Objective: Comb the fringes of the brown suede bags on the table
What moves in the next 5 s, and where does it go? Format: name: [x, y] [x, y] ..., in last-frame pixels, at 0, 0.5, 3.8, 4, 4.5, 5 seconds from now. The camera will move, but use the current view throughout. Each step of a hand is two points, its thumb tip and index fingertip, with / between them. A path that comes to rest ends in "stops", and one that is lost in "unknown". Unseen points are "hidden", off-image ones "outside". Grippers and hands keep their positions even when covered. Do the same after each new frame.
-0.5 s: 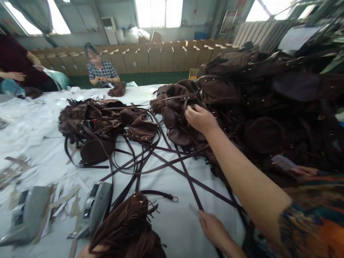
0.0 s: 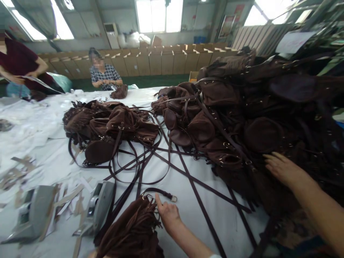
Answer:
brown suede fringed bag: hidden [134, 233] [124, 232] [133, 228] [137, 227] [135, 223]
small pale comb: [154, 200] [168, 191] [190, 185] [148, 211] [163, 212] [182, 205]
right hand: [164, 207]/[156, 193] [170, 194]/[167, 196] [188, 193]/[185, 191] [158, 214]/[155, 214] [161, 212]/[159, 213] [189, 215]/[183, 201]

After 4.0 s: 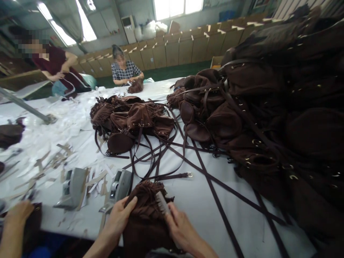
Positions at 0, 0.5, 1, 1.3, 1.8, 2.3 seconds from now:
brown suede fringed bag: [148, 219] [151, 217] [150, 213] [153, 210] [150, 212] [147, 215]
small pale comb: [162, 204] [178, 207] [198, 204] [148, 202] [161, 207] [155, 201]
left hand: [137, 196]/[141, 195] [139, 215]/[136, 213] [135, 200]/[136, 204] [142, 197]/[145, 204] unknown
right hand: [173, 209]/[169, 209] [176, 208]/[173, 208] [206, 216]/[199, 199] [162, 217]/[154, 197] [178, 222]/[168, 204] [158, 210]/[155, 203]

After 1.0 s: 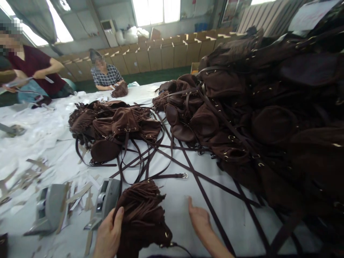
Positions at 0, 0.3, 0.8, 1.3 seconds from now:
small pale comb: [188, 199] [139, 206] [153, 208] [145, 203]
left hand: [124, 206]/[126, 210] [132, 202]/[135, 208] unknown
right hand: [195, 209]/[188, 195] [154, 218]/[145, 200] [169, 220]/[159, 205] [149, 212]/[145, 205]

